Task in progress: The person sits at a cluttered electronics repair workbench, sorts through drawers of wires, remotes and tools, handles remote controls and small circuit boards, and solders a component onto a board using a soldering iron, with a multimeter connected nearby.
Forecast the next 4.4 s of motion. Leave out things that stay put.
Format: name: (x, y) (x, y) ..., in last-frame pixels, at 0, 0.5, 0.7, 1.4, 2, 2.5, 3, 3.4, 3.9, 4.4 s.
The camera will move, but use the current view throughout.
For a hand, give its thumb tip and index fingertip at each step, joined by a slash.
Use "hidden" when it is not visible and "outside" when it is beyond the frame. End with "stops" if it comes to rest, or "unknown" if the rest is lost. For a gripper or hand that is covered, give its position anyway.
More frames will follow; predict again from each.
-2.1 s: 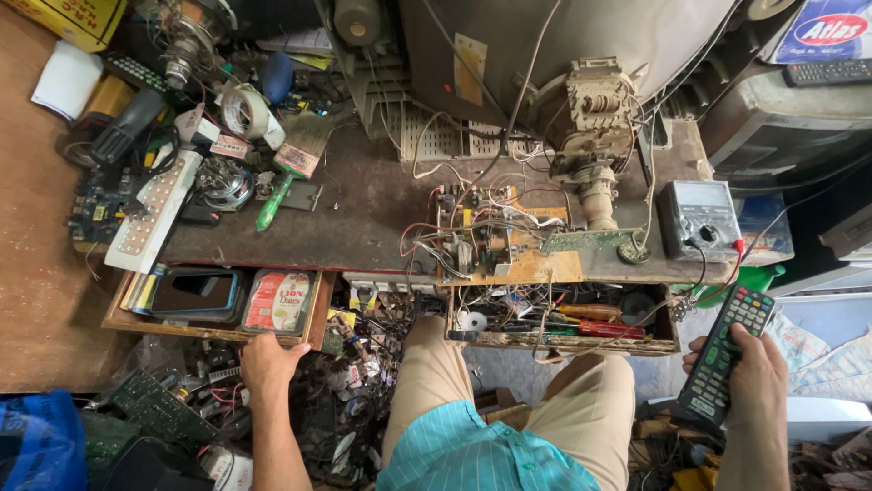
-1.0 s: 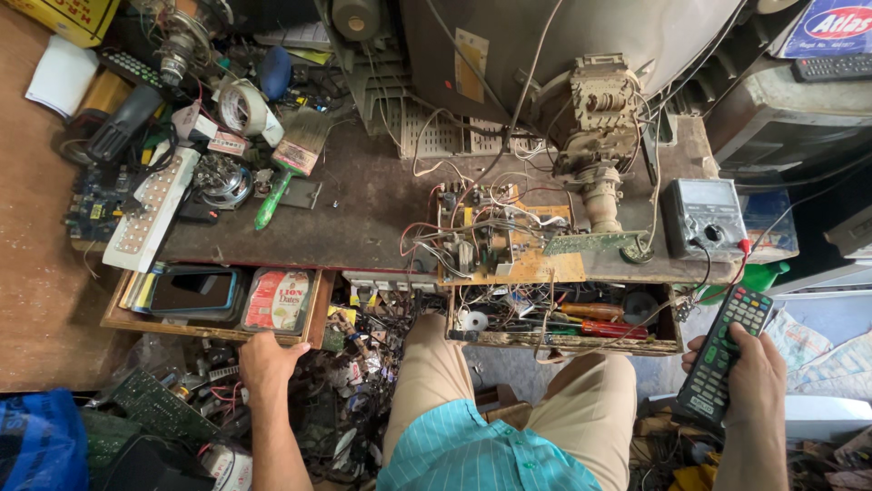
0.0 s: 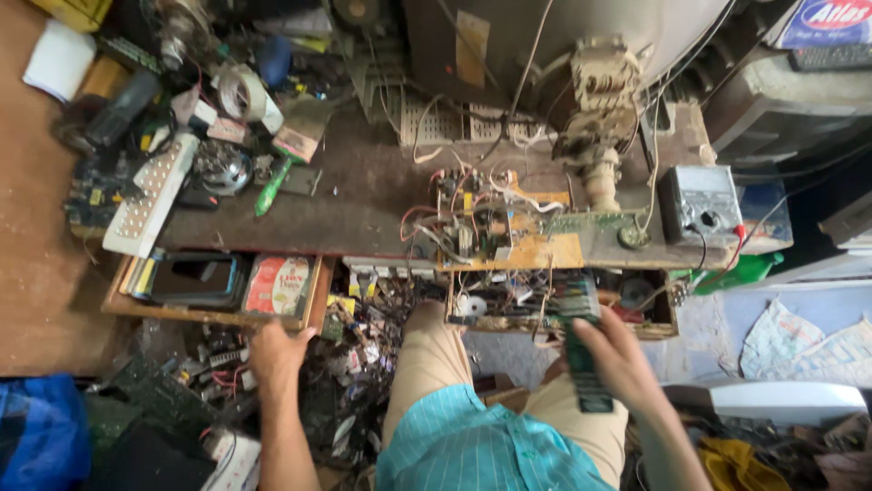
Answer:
black remote with green buttons: (583, 341) (457, 330) (412, 305) (310, 201) (299, 199) stops
AV socket block with RCA plugs and cable: (679, 291) (679, 291) (679, 291) (679, 291) (660, 278) (659, 297) (651, 310) stops
left hand: (313, 330)/(279, 331) (474, 387)/(479, 364) (419, 361)/(425, 339) (291, 222)/(287, 220) (299, 247)/(291, 241) (300, 301)/(295, 295) (306, 312)/(299, 306) (303, 314)/(294, 307) (332, 310)/(321, 300) (336, 338)/(325, 328)
right hand: (578, 323)/(569, 314) (464, 318)/(454, 305) (473, 334)/(471, 296) (669, 368)/(677, 352) (646, 274)/(653, 261) (639, 311)/(673, 288) (619, 320)/(670, 287) (644, 332)/(712, 305) (686, 361)/(756, 339) (686, 391)/(746, 359)

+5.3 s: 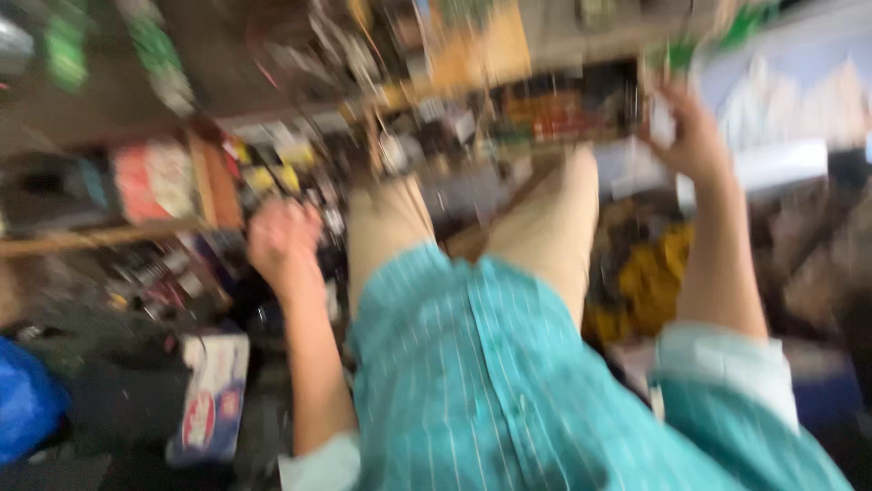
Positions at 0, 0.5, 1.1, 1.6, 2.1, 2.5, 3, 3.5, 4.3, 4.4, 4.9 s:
AV socket block with RCA plugs and cable: (602, 120) (575, 136) (562, 137) (575, 142) (576, 126) (603, 119) (617, 114) (615, 115) (624, 92) (623, 95) (631, 107)
left hand: (292, 212)/(277, 208) (548, 141)/(522, 81) (558, 125)/(557, 107) (564, 129)/(570, 107) (574, 116)/(577, 94) (590, 112)/(591, 88) (610, 123)/(604, 72) (586, 135)/(609, 73) (458, 219)/(440, 182) (429, 227)/(408, 192) (379, 221)/(359, 197)
right hand: (638, 133)/(658, 86) (569, 157)/(579, 112) (562, 164)/(574, 117) (573, 143)/(577, 128) (587, 121)/(584, 111) (596, 130)/(602, 113) (606, 128)/(609, 107) (606, 131)/(605, 119) (643, 100)/(652, 84) (647, 107)/(654, 88) (669, 154)/(676, 141)

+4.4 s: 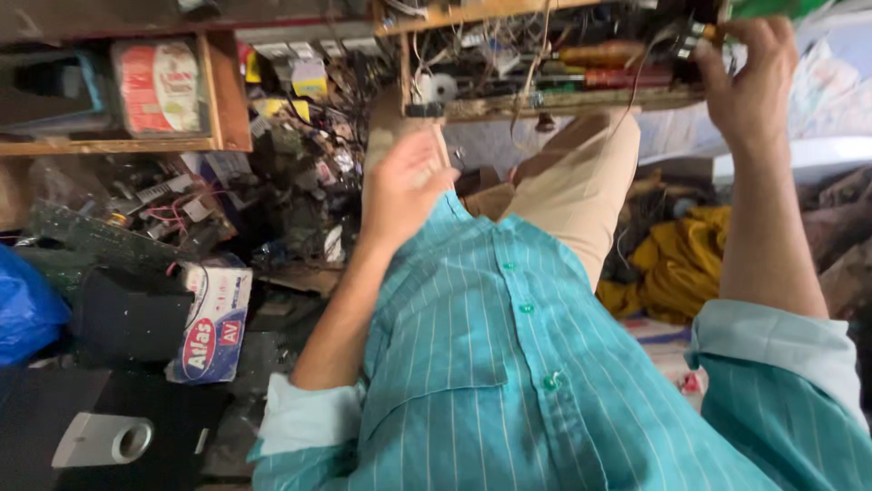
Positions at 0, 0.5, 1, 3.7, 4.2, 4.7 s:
AV socket block with RCA plugs and cable: (700, 41) (719, 47) stops
left hand: (453, 174)/(434, 133) (399, 162)/(380, 133) (458, 149)/(457, 119) (287, 13)/(298, 12) (507, 76)/(519, 86) (507, 91)/(515, 73)
right hand: (711, 65)/(726, 43) (727, 122)/(739, 107) (649, 134)/(647, 140) (639, 148)/(638, 136) (515, 91)/(519, 79) (521, 87)/(526, 74)

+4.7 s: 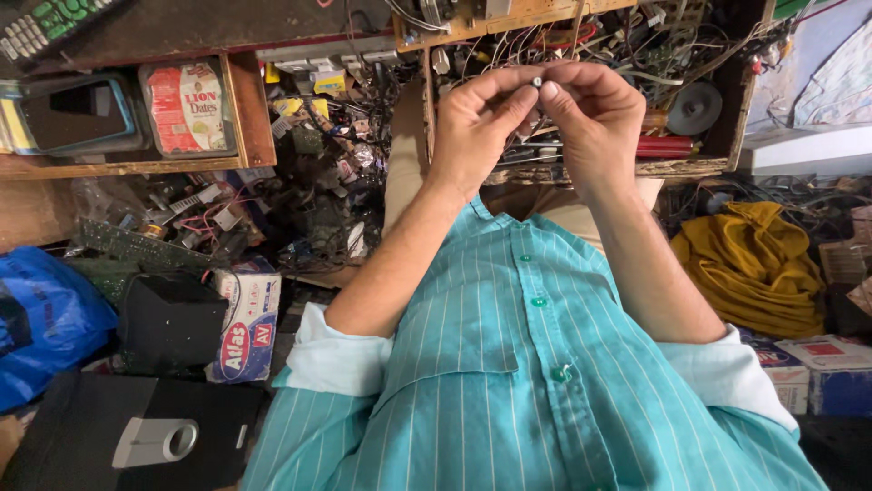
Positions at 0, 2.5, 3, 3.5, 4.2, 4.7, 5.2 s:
small metal-tipped connector: (537, 83) hidden hidden hidden hidden (544, 111) (558, 126)
right hand: (548, 88)/(554, 75) (647, 145)/(622, 124) (599, 151)/(593, 144) (583, 144)/(575, 139) (605, 111)/(605, 97) (619, 93)/(625, 87) (577, 125)/(583, 115)

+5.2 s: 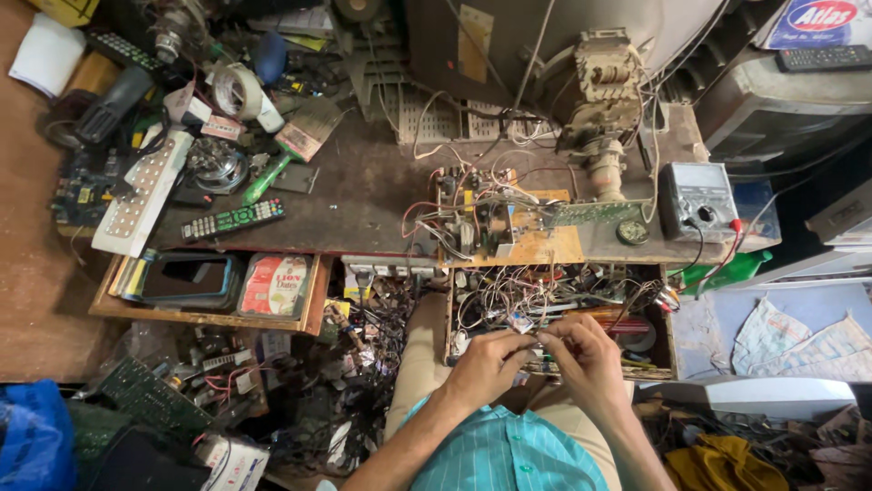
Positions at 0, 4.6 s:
left hand: (529, 353)/(534, 340) (480, 200)/(466, 200)
right hand: (545, 337)/(548, 332) (573, 479)/(568, 475)

